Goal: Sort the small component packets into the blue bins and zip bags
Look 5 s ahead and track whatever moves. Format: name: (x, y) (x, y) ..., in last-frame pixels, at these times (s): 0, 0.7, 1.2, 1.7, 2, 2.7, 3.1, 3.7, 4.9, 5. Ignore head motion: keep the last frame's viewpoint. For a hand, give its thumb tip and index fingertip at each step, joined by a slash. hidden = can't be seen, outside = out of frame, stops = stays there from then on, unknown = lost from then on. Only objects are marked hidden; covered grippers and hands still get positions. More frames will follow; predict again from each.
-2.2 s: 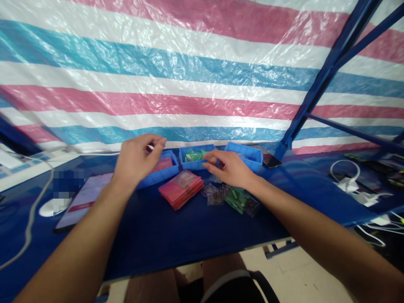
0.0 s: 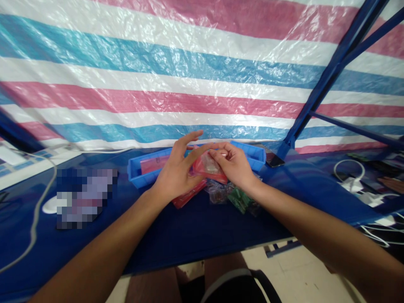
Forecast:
pink zip bag with components: (210, 167) (216, 164) (204, 167) (211, 156) (211, 150) (212, 149) (208, 151) (206, 153) (187, 139) (190, 139)
pink zip bag with brown parts: hidden hidden hidden (189, 163) (170, 173) (167, 211) stops
left hand: (211, 173)/(213, 146) (205, 168)/(212, 158) (204, 173)/(205, 142) (184, 155)/(190, 157) (158, 128)/(183, 157) (192, 145)/(197, 177) (203, 156)/(192, 151) (203, 158)/(199, 152) (188, 144)/(184, 142) (190, 145)/(187, 144)
right hand: (209, 150)/(210, 151) (213, 147)/(213, 149) (205, 160)/(205, 152) (213, 149)/(216, 145) (216, 147)/(217, 143) (217, 144)/(218, 144) (216, 146)/(216, 147) (211, 151)/(216, 152) (222, 138)/(242, 154) (217, 141)/(240, 156)

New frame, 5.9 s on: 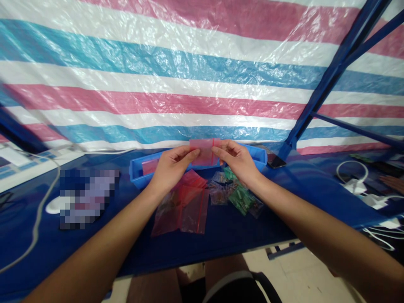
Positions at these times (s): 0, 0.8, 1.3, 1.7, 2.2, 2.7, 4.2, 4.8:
pink zip bag with components: (203, 152) (206, 152) (209, 149) (207, 151) (211, 152) (206, 154) (167, 159) (152, 166)
small clear component packet: (219, 178) (219, 178) (219, 178) (219, 178) (219, 178) (219, 178) (218, 176) (207, 161)
left hand: (202, 152)/(201, 152) (202, 153)/(201, 150) (192, 142)/(194, 141) (203, 153)/(202, 151) (211, 161)/(208, 151) (205, 155)/(207, 155) (169, 155)/(165, 158) (209, 168)/(209, 156)
right hand: (213, 149)/(213, 150) (214, 151)/(215, 152) (216, 148)/(217, 149) (215, 149)/(216, 148) (213, 152)/(214, 152) (211, 154)/(212, 152) (213, 183)/(216, 176) (209, 160)/(208, 160)

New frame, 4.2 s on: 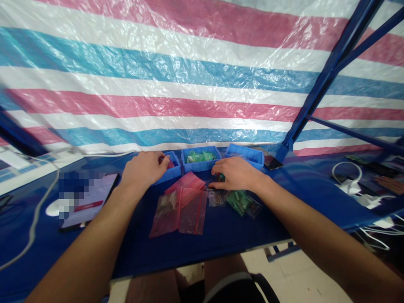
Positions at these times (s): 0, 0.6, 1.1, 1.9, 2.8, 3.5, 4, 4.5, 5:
pink zip bag with components: (167, 162) (152, 169) stops
small clear component packet: (217, 178) (205, 164) (202, 164) (204, 162) (205, 161) (203, 162) (204, 160) (205, 160) (229, 137)
left hand: (169, 158)/(165, 161) (207, 170)/(208, 159) (204, 168)/(203, 151) (205, 170)/(211, 158) (205, 171)/(210, 157) (204, 163)/(204, 164) (203, 165)/(204, 163) (203, 162)/(202, 155) (199, 165)/(202, 163)
right hand: (211, 185)/(214, 178) (207, 162)/(206, 162) (205, 171)/(206, 159) (207, 161)/(209, 151) (207, 161)/(213, 165) (208, 160)/(209, 157) (209, 155)/(208, 160) (206, 163)/(208, 162) (232, 138)/(232, 138)

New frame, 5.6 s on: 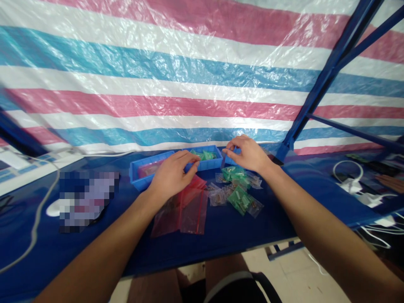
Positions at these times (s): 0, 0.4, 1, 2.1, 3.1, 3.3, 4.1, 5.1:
small clear component packet: (218, 197) (218, 197) (218, 175) (207, 163) (206, 165) (205, 166) (206, 162) (203, 163)
left hand: (198, 164)/(201, 164) (198, 165)/(201, 165) (200, 164)/(202, 164) (209, 165)/(204, 157) (205, 171)/(206, 151) (204, 173)/(206, 156) (207, 170)/(205, 149) (210, 171)/(208, 155)
right hand: (225, 151)/(228, 154) (217, 201)/(211, 185) (214, 173)/(213, 175) (206, 166)/(207, 162) (208, 170)/(206, 161) (206, 173)/(204, 163) (209, 166)/(208, 156) (208, 163)/(210, 157)

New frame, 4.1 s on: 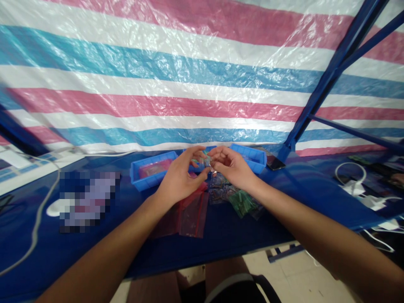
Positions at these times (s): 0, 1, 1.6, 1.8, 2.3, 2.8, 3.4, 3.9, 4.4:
small clear component packet: (208, 162) (205, 164) (204, 156) (204, 156) (209, 158) (238, 148) (242, 154) hidden hidden
clear packet of dark parts: (256, 210) (256, 210) (256, 210) (256, 210) (256, 210) (256, 210) (253, 193) (227, 165) (214, 174)
left hand: (209, 171)/(207, 150) (212, 172)/(210, 156) (192, 154)/(192, 143) (189, 153)/(186, 145) (206, 162)/(206, 155) (201, 165)/(205, 162) (203, 167)/(207, 165) (204, 167)/(207, 166) (210, 169)/(210, 155)
right hand: (211, 167)/(210, 157) (210, 164)/(211, 158) (214, 150)/(212, 157) (214, 153)/(213, 158) (215, 156)/(215, 151) (237, 147)/(237, 147) (254, 202)/(244, 181) (228, 168)/(225, 167) (214, 165)/(215, 164)

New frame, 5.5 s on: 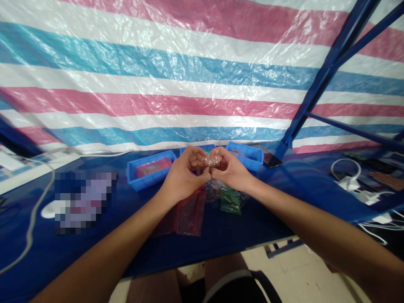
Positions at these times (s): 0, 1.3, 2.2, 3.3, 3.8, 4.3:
clear packet of dark parts: (211, 163) (208, 164) (206, 165) (207, 161) (237, 148) hidden
left hand: (210, 172)/(205, 158) (209, 166)/(205, 154) (205, 172)/(206, 155) (204, 163)/(200, 144) (200, 164)/(203, 157) (201, 165)/(203, 159)
right hand: (207, 173)/(211, 160) (208, 162)/(211, 158) (207, 167)/(205, 158) (211, 159)/(212, 149) (235, 145)/(236, 147) (226, 174)/(226, 174)

